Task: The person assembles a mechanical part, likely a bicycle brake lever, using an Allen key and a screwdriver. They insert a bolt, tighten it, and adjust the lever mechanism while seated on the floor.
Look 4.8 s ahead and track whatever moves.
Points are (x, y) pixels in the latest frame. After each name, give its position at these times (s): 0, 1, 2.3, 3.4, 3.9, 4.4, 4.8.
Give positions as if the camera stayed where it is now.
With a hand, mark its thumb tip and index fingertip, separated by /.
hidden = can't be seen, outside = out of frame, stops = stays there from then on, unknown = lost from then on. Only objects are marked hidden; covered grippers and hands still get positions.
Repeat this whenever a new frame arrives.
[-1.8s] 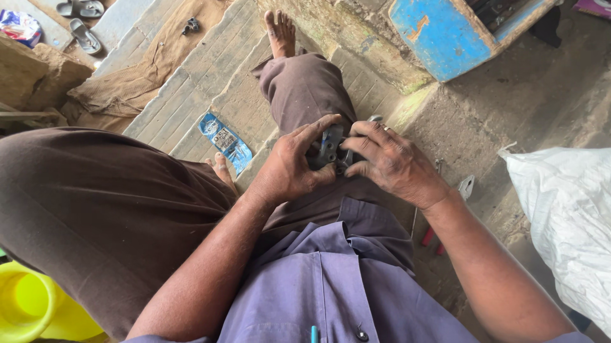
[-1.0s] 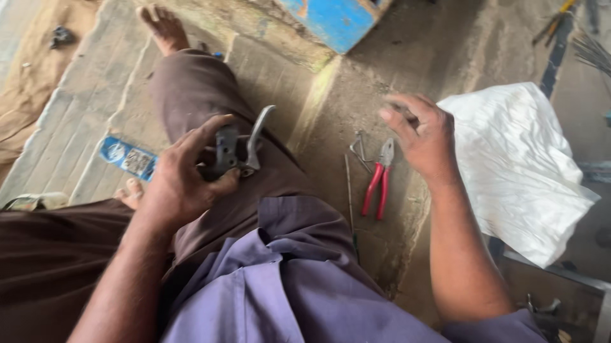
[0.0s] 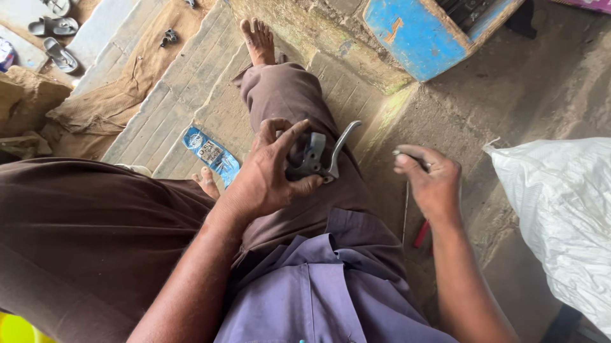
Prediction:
silver brake lever with grey clamp: (320, 157) (314, 149) (312, 150) (313, 149) (314, 148) (327, 143) (321, 138)
small metal bolt: (397, 153) (328, 140) (313, 147) (321, 161) (319, 157) hidden hidden
left hand: (318, 181)/(307, 118) (306, 149)/(300, 152) (304, 151)/(298, 152) (305, 153)/(300, 148) (307, 159)/(304, 148) (284, 132)/(289, 129) (311, 152)/(313, 137)
right hand: (401, 159)/(400, 152) (320, 148)/(324, 137) (313, 151)/(314, 140) (323, 169)/(325, 158) (316, 161)/(326, 156) (335, 147)/(337, 123) (325, 149)/(330, 98)

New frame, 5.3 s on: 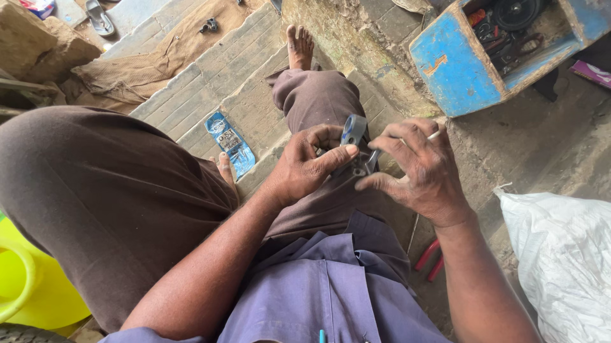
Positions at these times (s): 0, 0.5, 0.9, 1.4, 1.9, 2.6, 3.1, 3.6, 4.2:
silver brake lever with grey clamp: (363, 152) (351, 149) (354, 148) (361, 149) (358, 148) (368, 160) (365, 175) (368, 163) (352, 146)
left hand: (353, 152)/(352, 140) (345, 141)/(349, 134) (349, 139)/(353, 133) (354, 145)/(356, 135) (345, 140)/(349, 128) (350, 147)/(362, 136) (341, 156)/(359, 143) (347, 149)/(359, 137) (338, 132)/(345, 133)
right hand: (359, 186)/(376, 143) (339, 177)/(367, 150) (344, 175)/(368, 146) (356, 175)/(381, 136) (384, 167)/(435, 113) (403, 161)/(429, 120) (394, 189)/(423, 166) (419, 159)/(442, 141) (356, 175)/(384, 128)

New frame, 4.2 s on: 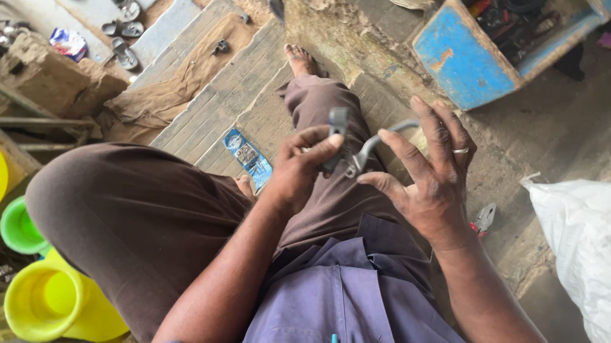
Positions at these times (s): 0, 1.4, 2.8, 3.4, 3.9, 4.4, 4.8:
silver brake lever with grey clamp: (353, 152) (358, 155) (358, 173) (331, 161) (320, 163) (337, 168) (342, 174)
short steel Allen key: hidden hidden hidden (373, 178) (343, 175) stops
left hand: (338, 140)/(346, 140) (341, 140)/(350, 134) (350, 160)/(347, 138) (330, 138)/(355, 139) (327, 136)/(355, 147) (346, 165)/(358, 158) (342, 145)/(358, 163)
right hand: (359, 181)/(381, 132) (378, 157)/(376, 142) (447, 206)/(455, 209) (368, 183)/(364, 171) (342, 176)/(347, 175) (340, 185)/(346, 180) (351, 179)/(355, 172)

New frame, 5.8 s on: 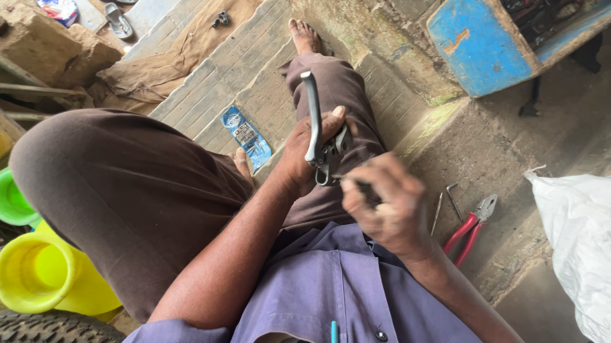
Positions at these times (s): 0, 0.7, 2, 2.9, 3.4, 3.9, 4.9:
silver brake lever with grey clamp: (321, 146) (312, 143) (352, 139) (369, 151) (355, 151) (338, 145) (323, 139)
short steel Allen key: (406, 159) (456, 166) (450, 161) stops
black brake lever: (531, 100) (531, 100) (531, 100) (539, 146) (546, 176) hidden hidden
left hand: (340, 109)/(353, 131) (330, 103)/(337, 129) (345, 123)/(349, 139) (369, 134)/(365, 156) (352, 139)/(347, 156) (331, 129)/(333, 148) (315, 130)/(313, 139)
right hand: (353, 178)/(357, 174) (447, 170)/(463, 152) (522, 107)/(536, 98) (556, 170)/(548, 162) (564, 192)/(554, 190) outside outside

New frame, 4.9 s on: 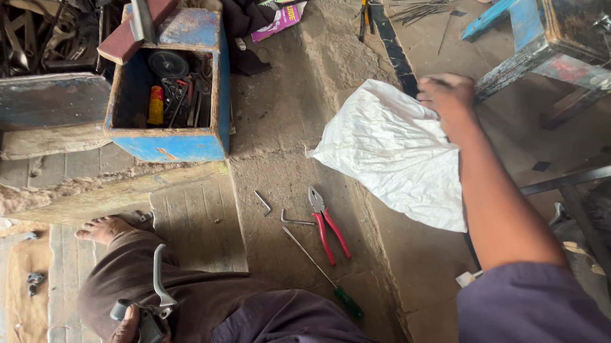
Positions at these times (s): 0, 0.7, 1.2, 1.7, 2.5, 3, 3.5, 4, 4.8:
silver brake lever with grey clamp: (153, 307) (152, 323) (163, 311) (170, 318) (185, 342) outside outside outside outside
left hand: (133, 315)/(146, 315) (149, 312)/(170, 306) (150, 298)/(173, 294) (157, 309)/(178, 305) (180, 328)/(177, 311) (160, 335)/(165, 320) (154, 338)/(160, 326) (150, 338)/(156, 326) (147, 335)/(155, 326)
right hand: (424, 79)/(423, 77) (166, 340)/(153, 311) (170, 339)/(169, 307) (184, 338)/(187, 311) outside/(189, 335) outside outside/(164, 338) outside/(160, 338) outside/(163, 338)

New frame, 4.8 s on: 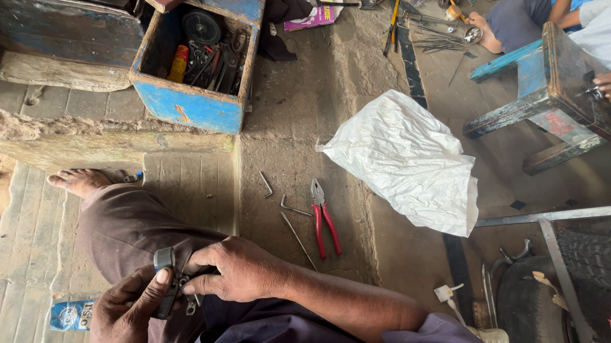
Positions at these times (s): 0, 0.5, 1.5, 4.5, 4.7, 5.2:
silver brake lever with grey clamp: (175, 284) (177, 284) (177, 276) (178, 251) (186, 243) (212, 238)
hammer with dark handle: hidden hidden hidden (438, 91) (443, 78) (424, 61)
left hand: (162, 276)/(167, 272) (165, 276)/(171, 270) (168, 272)/(167, 259) (174, 250)/(176, 243) (178, 243)/(180, 235) (204, 231)/(208, 232)
right hand: (187, 293)/(189, 276) (188, 294)/(189, 276) (438, 88)/(434, 89) (416, 85)/(420, 91) (431, 76)/(432, 80) (433, 115)/(444, 95)

